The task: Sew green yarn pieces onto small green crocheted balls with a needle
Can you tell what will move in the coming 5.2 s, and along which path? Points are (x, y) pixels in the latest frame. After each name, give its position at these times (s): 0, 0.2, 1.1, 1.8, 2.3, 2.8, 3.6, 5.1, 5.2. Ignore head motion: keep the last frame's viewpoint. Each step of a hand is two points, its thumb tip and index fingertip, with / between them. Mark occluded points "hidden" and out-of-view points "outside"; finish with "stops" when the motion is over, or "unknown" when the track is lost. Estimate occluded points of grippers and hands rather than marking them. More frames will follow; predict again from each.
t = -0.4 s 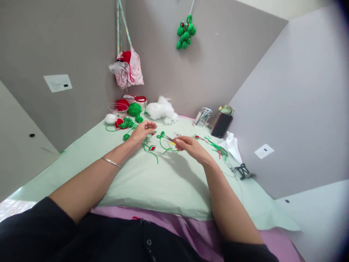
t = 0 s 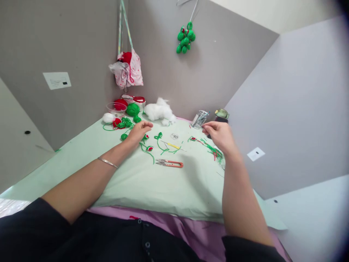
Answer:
small green and red crocheted piece with yarn tails: (193, 139) (193, 139) (169, 139) (166, 140) (163, 134) (167, 139) (168, 142) stops
left hand: (151, 129)/(153, 127) (156, 133)/(157, 131) (169, 140)/(167, 139) (169, 143)/(167, 139) (165, 134)/(163, 132) (168, 141)/(167, 138) (171, 141)/(169, 143) (171, 142)/(166, 141) (169, 140)/(164, 140)
right hand: (203, 128)/(200, 128) (194, 135)/(194, 133) (175, 135)/(170, 137) (194, 131)/(192, 134) (168, 146)/(168, 148) (178, 139)/(177, 135) (176, 141)/(172, 142) (171, 144)/(167, 144) (169, 145)/(166, 145)

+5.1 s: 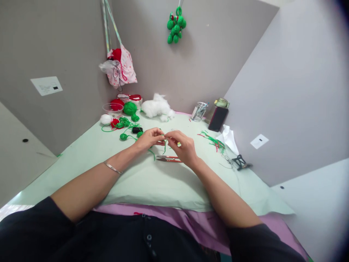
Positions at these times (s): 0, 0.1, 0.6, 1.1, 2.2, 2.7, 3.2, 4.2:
small green and red crocheted piece with yarn tails: (164, 139) (164, 138) (161, 131) (164, 133) (165, 135) (168, 135) (166, 135) (167, 138)
sewing needle: hidden hidden (176, 130) (168, 131) hidden hidden (174, 131) (171, 136)
right hand: (168, 139)/(164, 139) (166, 140)/(163, 140) (180, 133)/(180, 136) (175, 134)/(169, 134) (171, 139)/(166, 137) (169, 137)/(170, 135) (179, 131)/(174, 130) (176, 134)/(170, 136)

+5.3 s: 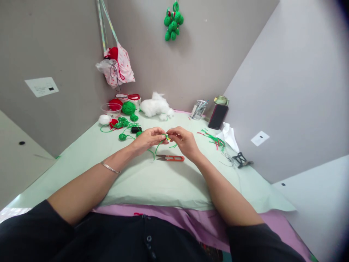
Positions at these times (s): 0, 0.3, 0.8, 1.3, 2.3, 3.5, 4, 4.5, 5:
right hand: (171, 136)/(167, 135) (169, 137)/(163, 136) (166, 140)/(161, 140) (165, 139)/(159, 140) (170, 132)/(169, 134) (176, 134)/(172, 135) (176, 133)/(173, 135) (175, 135)/(171, 137) (171, 138)/(167, 137)

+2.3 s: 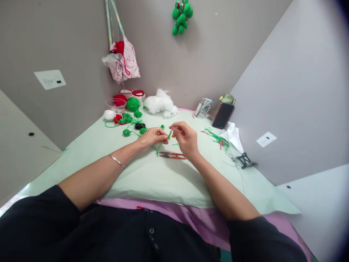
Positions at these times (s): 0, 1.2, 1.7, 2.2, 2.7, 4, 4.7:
sewing needle: hidden (175, 131) (175, 132) (173, 134) hidden (182, 126) (175, 132)
right hand: (174, 129)/(173, 130) (179, 131)/(176, 132) (180, 130)/(177, 132) (178, 132)/(174, 134) (174, 135)/(171, 133) (183, 125)/(183, 126) (180, 131)/(176, 132)

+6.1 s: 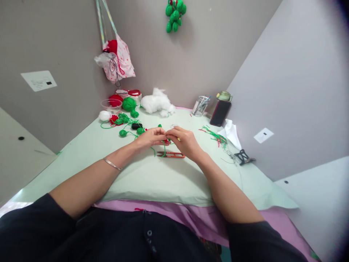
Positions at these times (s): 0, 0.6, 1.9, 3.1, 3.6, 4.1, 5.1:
small green and red crocheted piece with yarn tails: (168, 140) (169, 137) (167, 136) (165, 142) (167, 137) (166, 133) (167, 136)
sewing needle: (176, 128) (187, 121) (171, 135) hidden (179, 125) (171, 131) (170, 133)
right hand: (169, 135)/(165, 136) (189, 119)/(188, 122) (176, 132)/(172, 134) (167, 136)/(163, 137) (181, 123)/(179, 125) (177, 130)/(172, 131) (174, 132)/(170, 134)

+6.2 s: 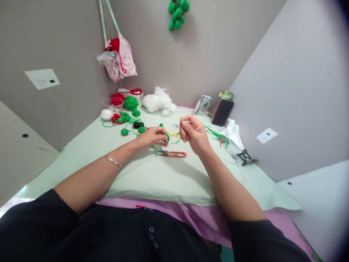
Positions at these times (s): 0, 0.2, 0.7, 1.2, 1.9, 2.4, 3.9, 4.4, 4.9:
sewing needle: (182, 124) (186, 117) (173, 129) (172, 130) (172, 132) hidden (173, 130) (172, 130) hidden
left hand: (170, 138)/(168, 137) (169, 136)/(168, 135) (169, 132)/(169, 130) (169, 131)/(169, 131) (169, 134)/(170, 134) (169, 135)/(169, 136) (168, 131)/(169, 130) (169, 132)/(170, 132) (170, 136)/(169, 138)
right hand: (183, 122)/(181, 125) (188, 117)/(187, 119) (178, 128)/(174, 130) (178, 128)/(174, 130) (175, 130)/(171, 132) (171, 134)/(166, 135) (177, 129)/(174, 131) (177, 129)/(172, 129) (171, 134)/(167, 136)

